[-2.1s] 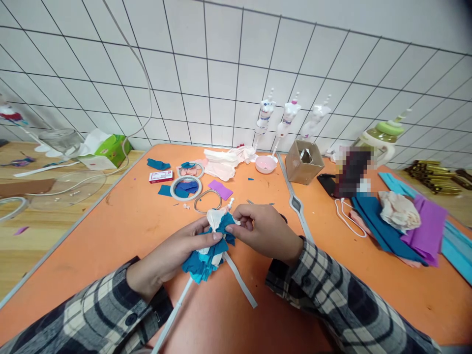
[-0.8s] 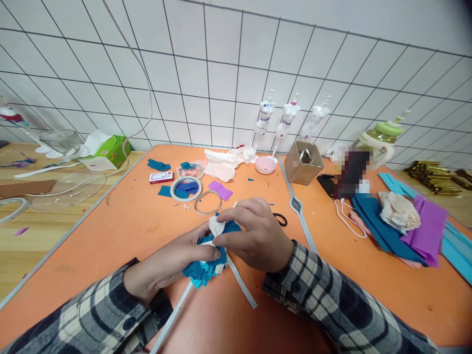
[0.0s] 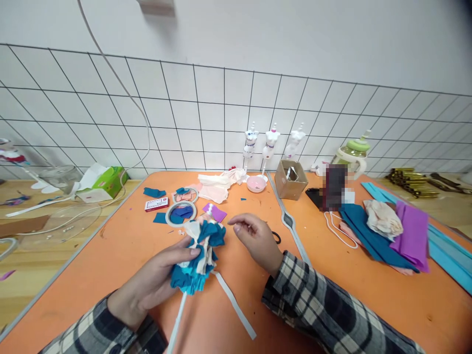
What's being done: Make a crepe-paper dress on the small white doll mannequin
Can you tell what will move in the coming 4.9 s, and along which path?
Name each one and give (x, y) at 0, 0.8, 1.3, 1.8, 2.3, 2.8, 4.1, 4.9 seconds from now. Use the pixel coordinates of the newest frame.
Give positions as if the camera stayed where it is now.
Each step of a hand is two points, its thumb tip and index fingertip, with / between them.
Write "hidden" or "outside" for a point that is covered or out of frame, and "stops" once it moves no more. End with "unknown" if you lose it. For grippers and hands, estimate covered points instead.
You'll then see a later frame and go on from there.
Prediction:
small white mannequin in teal and cream paper dress: (198, 256) (187, 214) (222, 193) (215, 199) (213, 198) (219, 197) (216, 196) (224, 197)
left hand: (202, 252)/(210, 239) (146, 216)/(188, 205) (224, 195)/(225, 184) (213, 200)/(221, 199) (205, 199)/(216, 194) (206, 193)/(209, 179) (210, 187)/(210, 177) (218, 188)/(213, 188)
right hand: (233, 227)/(227, 226) (211, 298)/(199, 291) (232, 246)/(228, 241) unknown

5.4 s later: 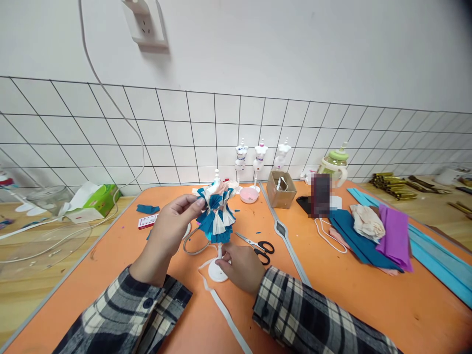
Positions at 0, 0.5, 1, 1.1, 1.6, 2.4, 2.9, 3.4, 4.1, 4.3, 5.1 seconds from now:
small white mannequin in teal and cream paper dress: (217, 212) (211, 216) (215, 216) (217, 217) (222, 213) (228, 214) (233, 213) (244, 189) stops
black-handled scissors: (258, 248) (258, 248) (258, 248) (258, 248) (258, 248) (258, 248) (258, 248) (258, 248) (258, 248) (258, 248) (261, 262)
left hand: (205, 199)/(203, 205) (219, 212)/(216, 210) (220, 221)/(219, 203) (221, 220)/(219, 201) (224, 221)/(221, 208) (227, 221)/(221, 230) (224, 216)/(223, 228) (185, 249)/(187, 235) (185, 251)/(191, 245) (184, 251)/(190, 246) (199, 251)/(203, 245)
right hand: (218, 261)/(220, 257) (217, 264)/(220, 257) (217, 262)/(221, 265) (218, 260)/(223, 263) (218, 259)/(228, 261) (221, 253)/(230, 256) (225, 248)/(233, 251) (236, 220)/(242, 222) (246, 222)/(245, 218) (246, 244)/(245, 244) (254, 253)/(252, 240)

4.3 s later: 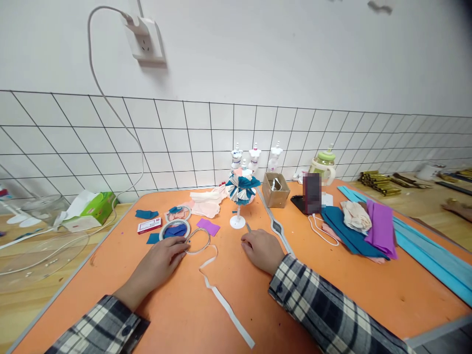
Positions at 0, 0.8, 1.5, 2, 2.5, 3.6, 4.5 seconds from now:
black-handled scissors: (249, 229) (253, 244) (256, 246) (258, 247) (256, 246) (255, 248) hidden
dark teal crepe paper sheet: (347, 235) (347, 235) (347, 235) (347, 235) (347, 235) (342, 220) (247, 254)
left hand: (185, 252)/(190, 247) (199, 251)/(203, 246) (191, 251)/(198, 242) (156, 238)/(159, 231) (137, 228)/(141, 221) (186, 268)/(200, 269) (220, 284)/(226, 252)
right hand: (244, 242)/(243, 242) (252, 251)/(250, 238) (254, 251)/(256, 243) (253, 249)/(253, 243) (253, 251)/(251, 244) (347, 220)/(345, 224) (258, 254)/(255, 238)

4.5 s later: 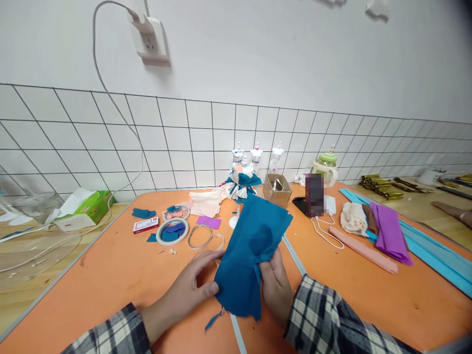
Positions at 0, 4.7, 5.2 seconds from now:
dark teal crepe paper sheet: (249, 254) hidden (373, 227)
long light blue crepe paper sheet: (431, 250) (205, 267) (215, 286)
left hand: (220, 285)/(226, 252) (186, 275)/(196, 266) (204, 300)/(208, 279)

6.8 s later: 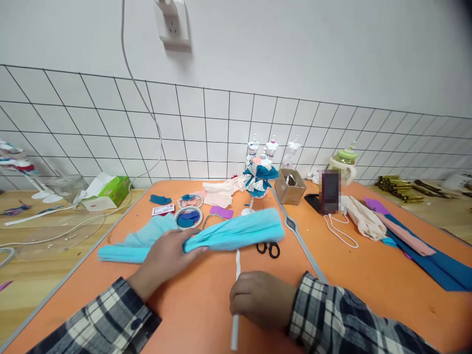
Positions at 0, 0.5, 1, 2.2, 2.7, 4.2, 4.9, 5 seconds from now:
black-handled scissors: (268, 247) (268, 247) (268, 247) (268, 247) (268, 247) (289, 230) (263, 262) (263, 267)
long light blue crepe paper sheet: (198, 241) (197, 220) (202, 246) (191, 256) (158, 260) (154, 269) (149, 262) (151, 262)
narrow white paper strip: (237, 290) (227, 229) hidden hidden (277, 240) stops
left hand: (205, 244)/(201, 233) (186, 234)/(187, 239) (193, 254)/(198, 238) unknown
right hand: (237, 312)/(231, 313) (230, 239)/(228, 237) (259, 224)/(257, 223) (261, 266)/(262, 261) (254, 275)/(256, 260) (293, 238)/(293, 237) (252, 290)/(252, 276) (253, 297)/(253, 278)

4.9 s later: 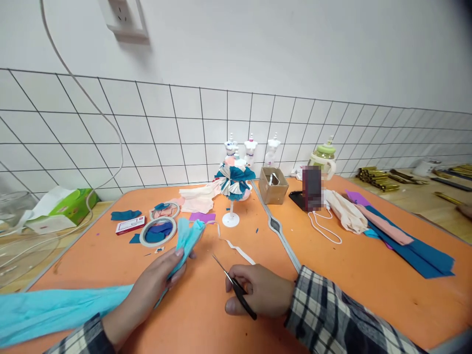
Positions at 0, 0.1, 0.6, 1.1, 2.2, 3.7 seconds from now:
black-handled scissors: (235, 284) (234, 291) (232, 305) (232, 296) stops
long light blue crepe paper sheet: (85, 305) (87, 306) (97, 312) (101, 306) (97, 314) (98, 311)
left hand: (185, 249)/(184, 269) (192, 253)/(185, 275) (205, 269)/(215, 264) (209, 272)/(216, 275) (207, 270)/(205, 285) (203, 264)/(200, 282)
right hand: (227, 317)/(229, 298) (226, 326)/(229, 299) (221, 345)/(229, 307) (221, 333)/(227, 307) (224, 333)/(229, 304) (220, 332)/(225, 312)

